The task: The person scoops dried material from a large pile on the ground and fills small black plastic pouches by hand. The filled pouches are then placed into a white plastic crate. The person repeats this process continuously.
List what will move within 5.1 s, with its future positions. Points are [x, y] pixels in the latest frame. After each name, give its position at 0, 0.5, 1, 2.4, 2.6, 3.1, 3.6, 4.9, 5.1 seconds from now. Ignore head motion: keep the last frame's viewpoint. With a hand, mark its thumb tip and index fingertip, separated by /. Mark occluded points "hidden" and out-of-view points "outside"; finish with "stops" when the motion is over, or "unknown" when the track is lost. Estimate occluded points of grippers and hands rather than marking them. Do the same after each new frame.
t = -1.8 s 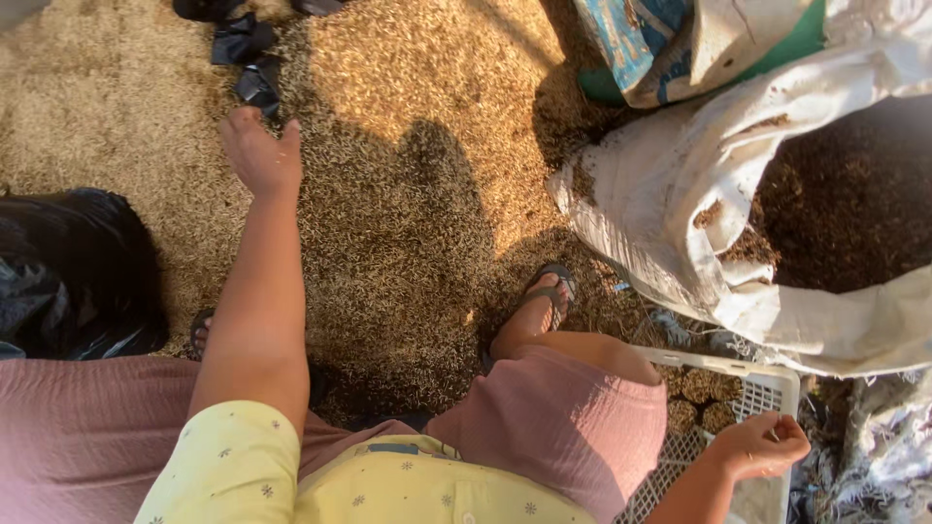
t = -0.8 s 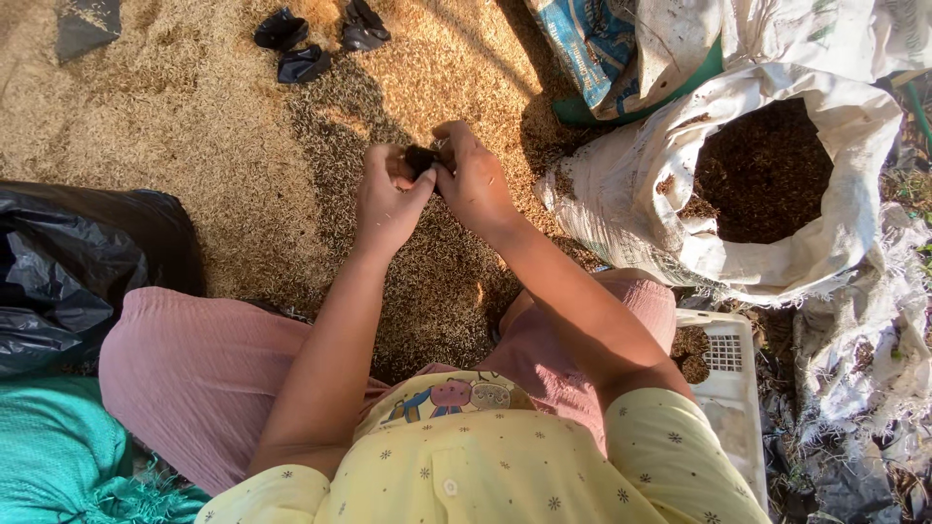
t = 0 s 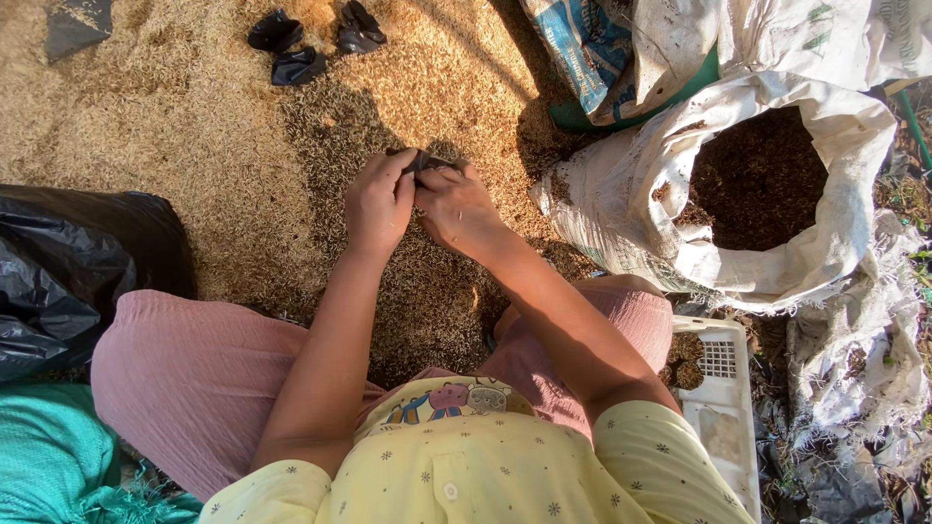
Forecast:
small black plastic pouch: [424, 164] [421, 168] [325, 130] [373, 189] [374, 194] [371, 194] [406, 191] [400, 164] [394, 157]
left hand: [408, 175]/[410, 154] [406, 174]/[409, 171] [312, 144]/[312, 128] [363, 196]/[365, 186] [365, 200]/[367, 190] [364, 199]/[364, 190] [393, 193]/[397, 176] [387, 177]/[389, 154] [382, 168]/[384, 144]
right hand: [427, 221]/[416, 197] [430, 198]/[419, 183] [357, 174]/[348, 154] [449, 174]/[484, 167] [436, 193]/[470, 186] [410, 217]/[409, 182] [417, 158]/[419, 163] [425, 176]/[424, 173] [401, 223]/[404, 189]

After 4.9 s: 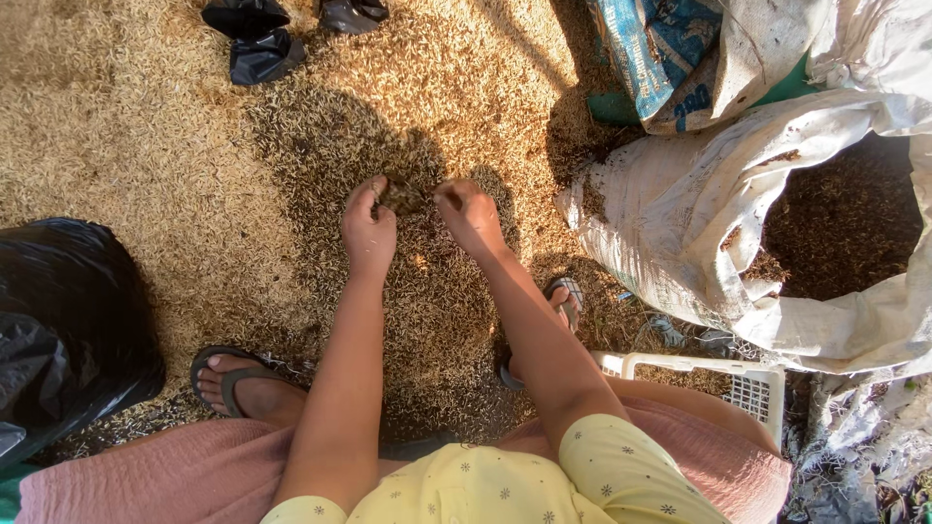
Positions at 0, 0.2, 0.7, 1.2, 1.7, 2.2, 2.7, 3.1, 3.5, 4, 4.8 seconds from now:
small black plastic pouch: [399, 196] [392, 193] [417, 217] [411, 215] [440, 224] [427, 233] stops
left hand: [382, 211]/[385, 181] [375, 204]/[378, 175] [401, 226]/[404, 202] [399, 231]/[402, 212] [408, 222]/[409, 206] [417, 227]/[410, 224] [422, 225]/[409, 205] [413, 230]/[409, 229] [408, 228]/[402, 228] [420, 241]/[417, 233] [411, 231]/[403, 224]
right hand: [431, 211]/[430, 202] [400, 267]/[403, 224] [448, 196]/[449, 186] [420, 216]/[415, 196] [465, 230]/[443, 209] [437, 235]/[439, 216] [432, 240]/[454, 219] [432, 243]/[425, 223] [433, 201]/[426, 195] [465, 219]/[470, 194] [447, 245]/[437, 212]

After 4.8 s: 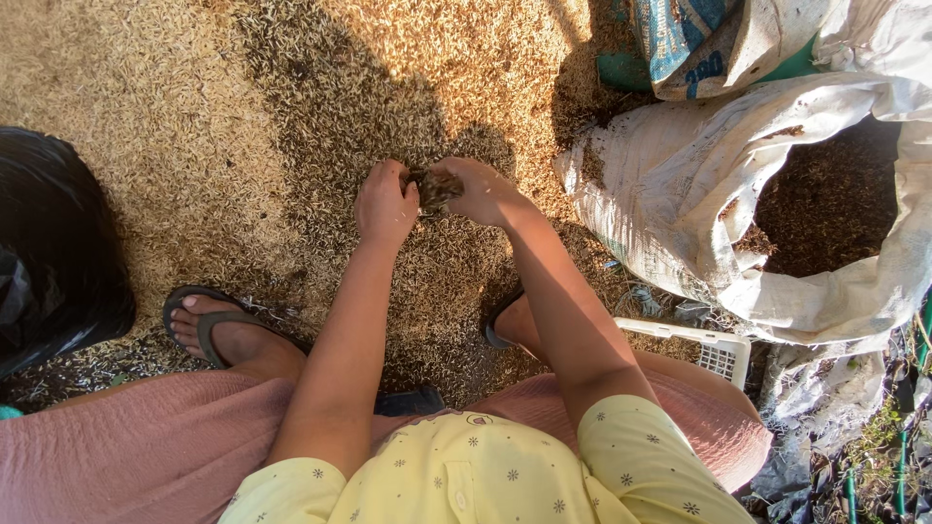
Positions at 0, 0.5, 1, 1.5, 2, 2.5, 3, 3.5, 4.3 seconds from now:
left hand: [411, 187]/[402, 179] [411, 187]/[405, 187] [420, 186]/[415, 177] [423, 181]/[420, 173] [412, 176]/[411, 175] [416, 176]/[411, 170] [421, 177]/[419, 178] [431, 179]/[424, 162] [425, 178]/[424, 179]
right hand: [450, 204]/[441, 168] [424, 200]/[421, 194] [467, 208]/[488, 184] [465, 179]/[467, 164] [434, 198]/[427, 190] [433, 199]/[452, 170] [428, 200]/[429, 188] [435, 192]/[453, 164] [433, 201]/[432, 185]

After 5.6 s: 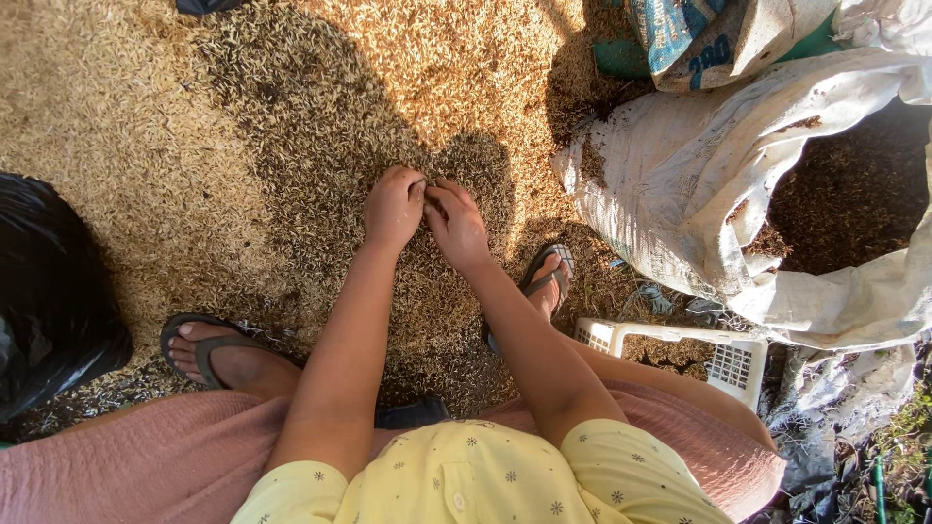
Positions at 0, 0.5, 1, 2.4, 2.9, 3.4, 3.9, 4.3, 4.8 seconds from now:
small black plastic pouch: [428, 199] [430, 198] [419, 206] [352, 207] [352, 209] [342, 212] [341, 199] stops
left hand: [422, 184]/[422, 183] [413, 186]/[409, 178] [406, 185]/[409, 187] [330, 196]/[315, 194] [328, 203]/[318, 200] [325, 211]/[302, 190] [341, 205]/[316, 199] [334, 205]/[306, 194] [332, 200]/[316, 187]
right hand: [427, 209]/[435, 190] [433, 209]/[444, 168] [420, 214]/[415, 191] [383, 199]/[393, 173] [410, 182]/[412, 177] [351, 207]/[347, 193] [351, 186]/[360, 172] [347, 212]/[365, 181] [347, 192]/[356, 185]

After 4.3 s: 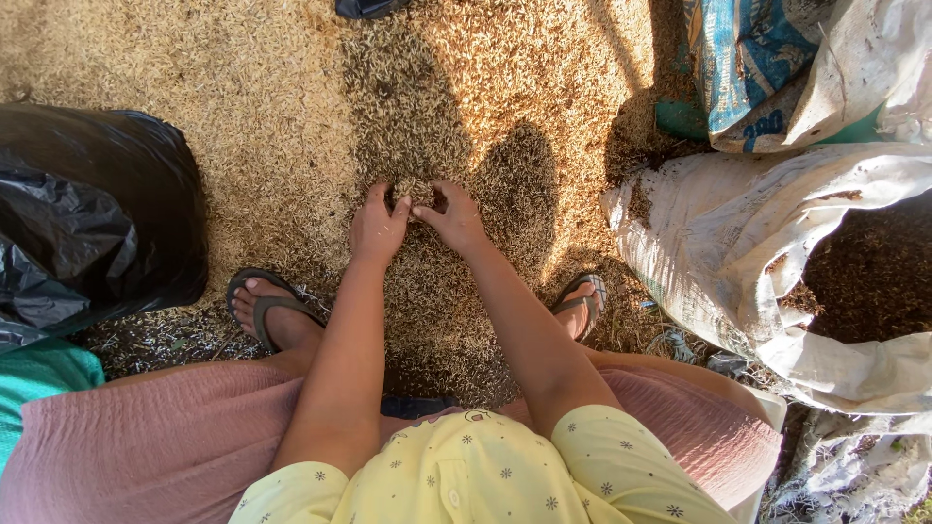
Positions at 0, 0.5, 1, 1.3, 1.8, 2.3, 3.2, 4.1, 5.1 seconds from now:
small black plastic pouch: [414, 196] [410, 200] [423, 189] [596, 161] [788, 438] [684, 418] [703, 427] hidden hidden
small black plastic pouch: [368, 7] [368, 7] [368, 7] [368, 7] hidden hidden hidden [382, 23] [539, 329]
left hand: [407, 199]/[381, 186] [404, 194]/[390, 181] [416, 173]/[411, 166] [462, 135]/[462, 144] [406, 253]/[387, 207] [341, 288]/[319, 251] [407, 260]/[407, 226] [387, 76]/[386, 50] [537, 329]/[517, 306]
right hand: [416, 208]/[434, 183] [419, 190]/[425, 185] [440, 173]/[441, 172] [645, 161]/[642, 179] [813, 453]/[797, 446] [694, 432]/[682, 428] [745, 464]/[731, 448] [608, 359]/[602, 309] [553, 328]/[579, 280]

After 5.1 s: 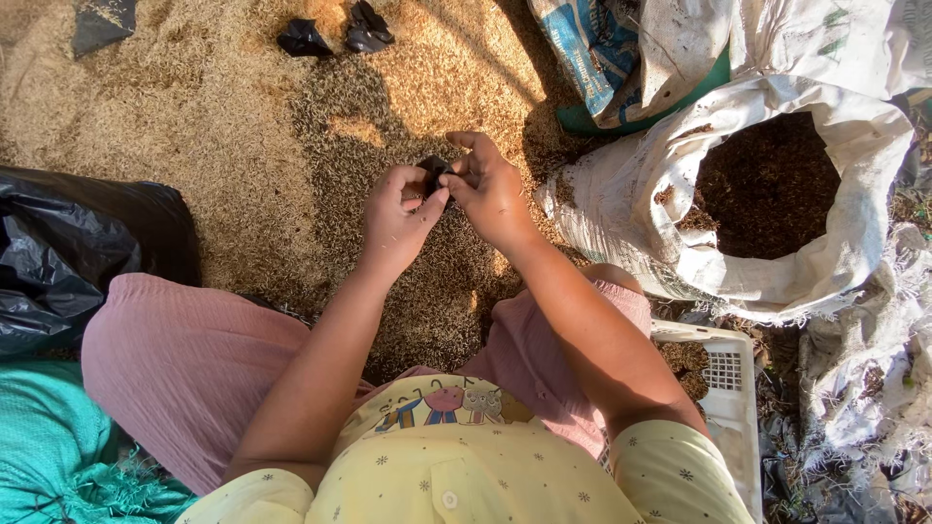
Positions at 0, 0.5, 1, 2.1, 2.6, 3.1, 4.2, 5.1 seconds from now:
small black plastic pouch: [434, 178] [424, 195] [440, 173] [352, 189] [360, 192] [366, 193] [377, 197] [406, 215]
left hand: [442, 194]/[426, 182] [405, 190]/[399, 192] [419, 194]/[410, 190] [339, 187]/[342, 178] [348, 192]/[351, 183] [353, 193]/[357, 184] [365, 200]/[368, 191] [401, 231]/[397, 206]
right hand: [445, 179]/[449, 138] [451, 184]/[440, 174] [459, 201]/[439, 193] [405, 202]/[399, 184] [399, 242]/[401, 199] [455, 207]/[486, 207] [424, 163]/[444, 146] [412, 189]/[408, 188]

